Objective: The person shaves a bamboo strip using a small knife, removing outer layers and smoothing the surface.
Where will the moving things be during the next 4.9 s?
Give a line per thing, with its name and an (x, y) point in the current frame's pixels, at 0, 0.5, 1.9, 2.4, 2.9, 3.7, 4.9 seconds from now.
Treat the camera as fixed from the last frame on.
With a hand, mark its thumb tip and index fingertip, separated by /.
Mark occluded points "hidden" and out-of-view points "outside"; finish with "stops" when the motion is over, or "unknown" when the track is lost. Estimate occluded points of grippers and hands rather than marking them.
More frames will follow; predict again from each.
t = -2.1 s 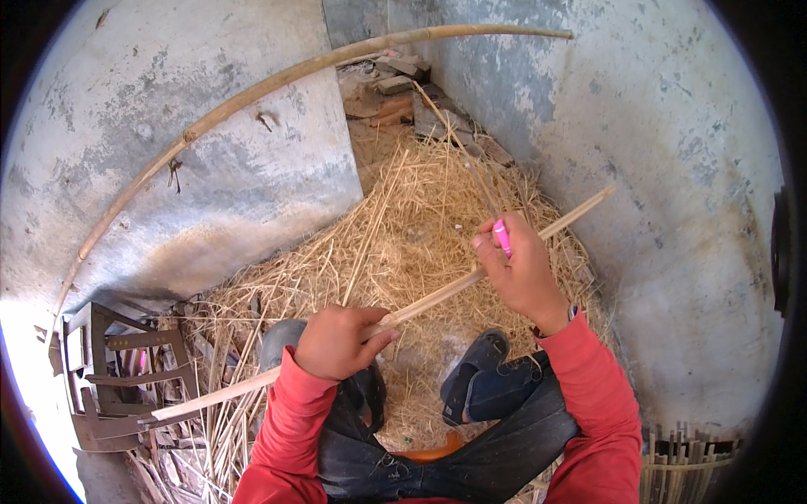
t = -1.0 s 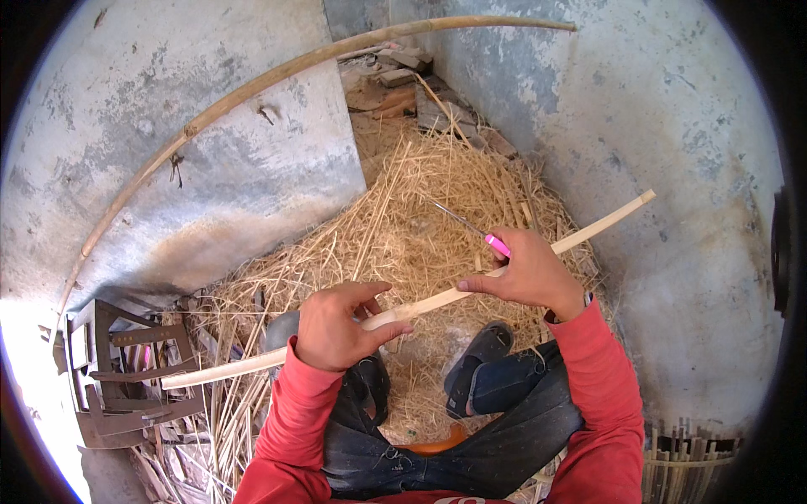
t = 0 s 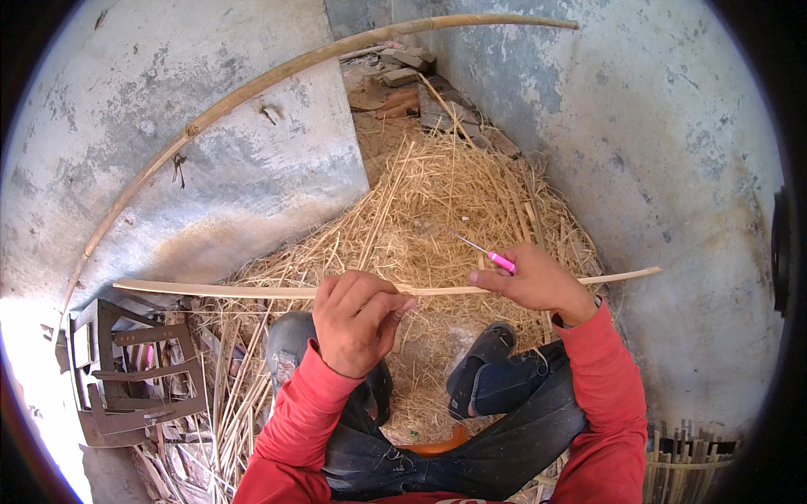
small knife with pink handle: (489, 255) (577, 222) hidden hidden hidden hidden (590, 327)
long pale bamboo strip: (410, 291) (459, 234) hidden hidden hidden hidden hidden
long pale bamboo strip: hidden hidden hidden hidden hidden (265, 353) (374, 331)
left hand: (406, 303)/(402, 300) (203, 253)/(200, 249) (335, 348)/(339, 351) (291, 386)/(264, 381) (279, 361)/(280, 360) (269, 363)/(264, 358) (381, 344)/(385, 316)
right hand: (471, 281)/(509, 290) (555, 237)/(580, 257) (539, 355)/(543, 360) (527, 362)/(534, 367) (521, 368)/(527, 373) (519, 373)/(523, 378) (563, 320)/(555, 317)

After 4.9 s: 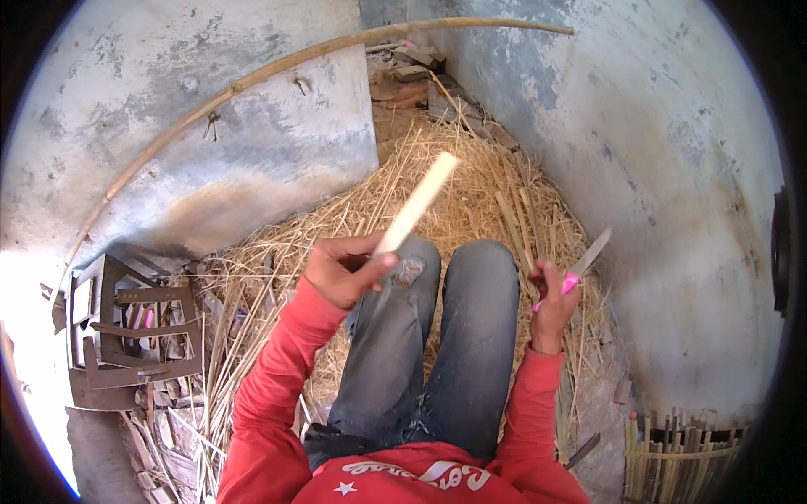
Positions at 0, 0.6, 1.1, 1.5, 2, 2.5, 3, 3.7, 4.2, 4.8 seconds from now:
small knife with pink handle: (575, 273) (611, 277) (515, 310) (529, 303) (532, 290) (546, 246) (535, 272) (516, 265) (485, 287) (481, 298)
long pale bamboo strip: (385, 249) (418, 360) (457, 326) (469, 316) (465, 325) (462, 318) (472, 314) (471, 312) stops
left hand: (391, 258)/(394, 239) (392, 379)/(402, 368) (447, 339)/(453, 339) (451, 327)/(461, 333) (427, 373)/(430, 331) (405, 374)/(413, 349) (412, 371)/(420, 344) (415, 369)/(421, 342) (416, 366)/(427, 339) (421, 362)/(426, 334)
right hand: (550, 264)/(542, 264) (583, 271)/(576, 289) (512, 326)/(515, 332) (534, 318)/(541, 290) (530, 296)/(543, 265) (548, 265)/(556, 236) (537, 285)/(542, 259) (522, 289)/(523, 263) (511, 305)/(504, 290) (497, 324)/(491, 300)

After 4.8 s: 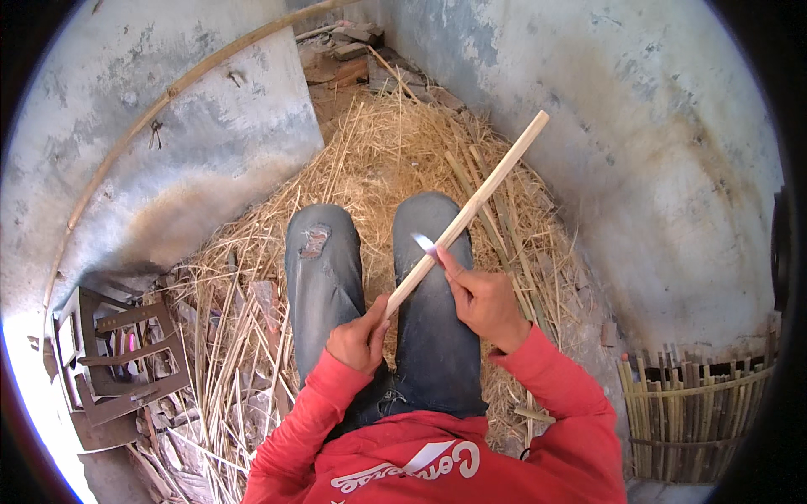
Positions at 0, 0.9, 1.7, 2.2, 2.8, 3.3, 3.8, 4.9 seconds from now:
small knife with pink handle: (431, 251) (483, 202) (473, 195) (479, 203) (474, 213) (470, 216) (467, 208) (432, 220)
long pale bamboo strip: (426, 262) (433, 254) (430, 256) (434, 259) (433, 262) (435, 256) (438, 250) (439, 244)
left hand: (384, 326)/(383, 297) (390, 319)/(388, 292) (390, 322)/(387, 299) (392, 323)/(391, 298) (393, 321)/(390, 296) (398, 315)/(396, 288) (402, 309)/(398, 285) (397, 308)/(394, 283)
right hand: (453, 275)/(441, 250) (491, 224)/(489, 196) (476, 222)/(470, 205) (480, 225)/(474, 200) (484, 225)/(481, 197) (486, 231)/(483, 207) (467, 246)/(462, 225) (464, 236)/(457, 227)

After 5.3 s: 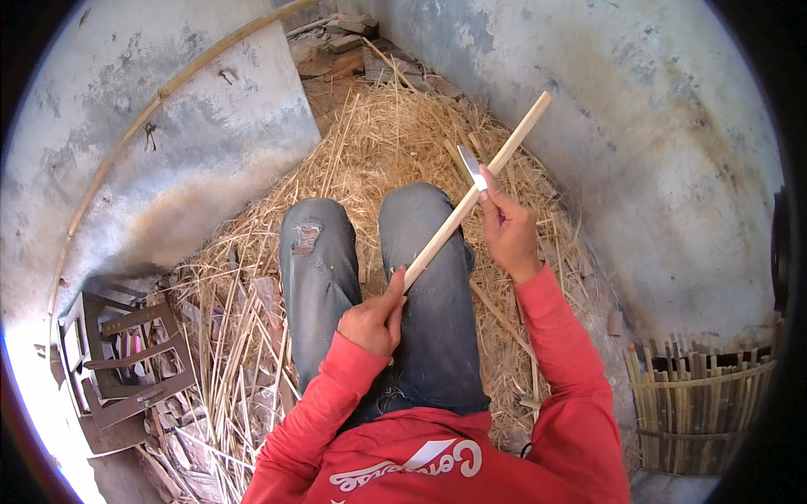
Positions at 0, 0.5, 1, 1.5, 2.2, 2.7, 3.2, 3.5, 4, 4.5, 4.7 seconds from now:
small knife with pink handle: (478, 179) (405, 267) (472, 199) (445, 210) (466, 190) (480, 177) (523, 208) (501, 243) (511, 250) stops
long pale bamboo strip: (441, 237) (441, 239) (439, 241) (427, 239) (430, 243) (435, 242) (195, 195) (108, 220) (359, 286) (369, 284) (383, 280)
left hand: (401, 304)/(403, 272) (400, 303)/(402, 270) (399, 301)/(401, 273) (384, 296)/(399, 277) (386, 295)/(397, 310) (391, 292)/(403, 308) (202, 216)/(208, 209) (48, 302)/(60, 262) (383, 277)/(394, 264) (395, 325)/(415, 315) (332, 359)/(322, 337)
right hand: (477, 214)/(469, 205) (443, 285)/(422, 265) (474, 242)/(466, 212) (462, 245)/(448, 220) (462, 235)/(448, 215) (478, 221)/(469, 187) (523, 234)/(507, 218) (473, 259)/(484, 269) (485, 226)/(499, 220) (481, 232)/(501, 222) (483, 233)/(507, 220)

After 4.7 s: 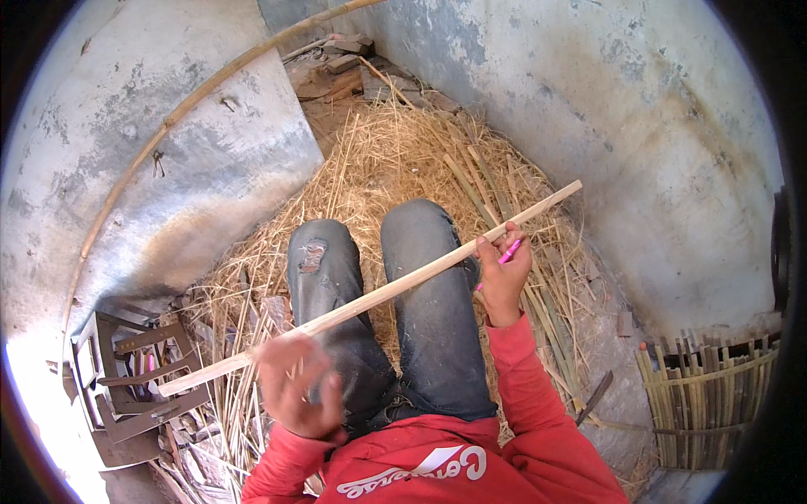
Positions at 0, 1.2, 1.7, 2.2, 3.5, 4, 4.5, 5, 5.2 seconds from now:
small knife with pink handle: (509, 251) (427, 288) (428, 293) (452, 271) (484, 195) (442, 247) (480, 197) (486, 197) (484, 184)
long pale bamboo strip: (385, 292) (425, 268) (427, 266) (426, 265) (407, 283) (414, 287) (407, 288) stops
left hand: (333, 368)/(324, 348) (404, 306)/(404, 304) (402, 307)/(393, 307) (401, 314)/(389, 314) (363, 357)/(351, 359) (359, 364)/(348, 369) (352, 371)/(342, 375) (331, 386)/(321, 385) (324, 391)/(315, 390)
right hand: (479, 241)/(503, 226) (430, 302)/(456, 308) (432, 304)/(462, 310) (448, 283)/(471, 291) (485, 203)/(504, 226) (441, 257)/(468, 269) (481, 206)/(500, 222) (483, 203)/(499, 226) (488, 191)/(508, 210)

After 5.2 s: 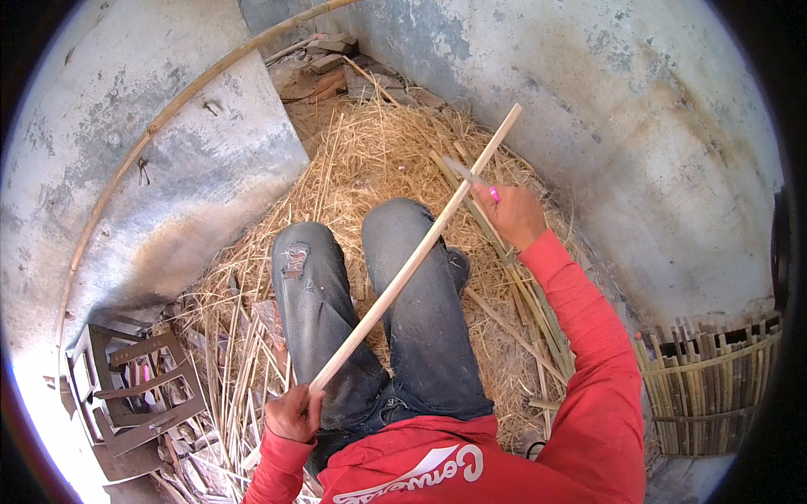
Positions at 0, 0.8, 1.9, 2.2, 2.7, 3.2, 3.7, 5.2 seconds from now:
small knife with pink handle: (474, 180) (436, 210) (437, 222) (437, 225) (438, 208) (435, 221) (431, 235) (522, 141)
long pale bamboo strip: (393, 290) (400, 287) (386, 313) (386, 305) (387, 308) (383, 315) (399, 310) (383, 336)
left hand: (318, 395)/(310, 394) (397, 324)/(385, 291) (349, 387)/(344, 380) (365, 357)/(370, 338) (370, 357)/(369, 331) (355, 383)/(367, 371) (387, 355)/(397, 358) (351, 417)/(357, 422)
right hand: (478, 187)/(499, 206) (435, 217)/(455, 232) (526, 146)/(532, 165) (441, 238)/(460, 246) (441, 218)/(467, 230) (503, 145)/(514, 172) (434, 246)/(459, 251) (516, 136)/(526, 154)

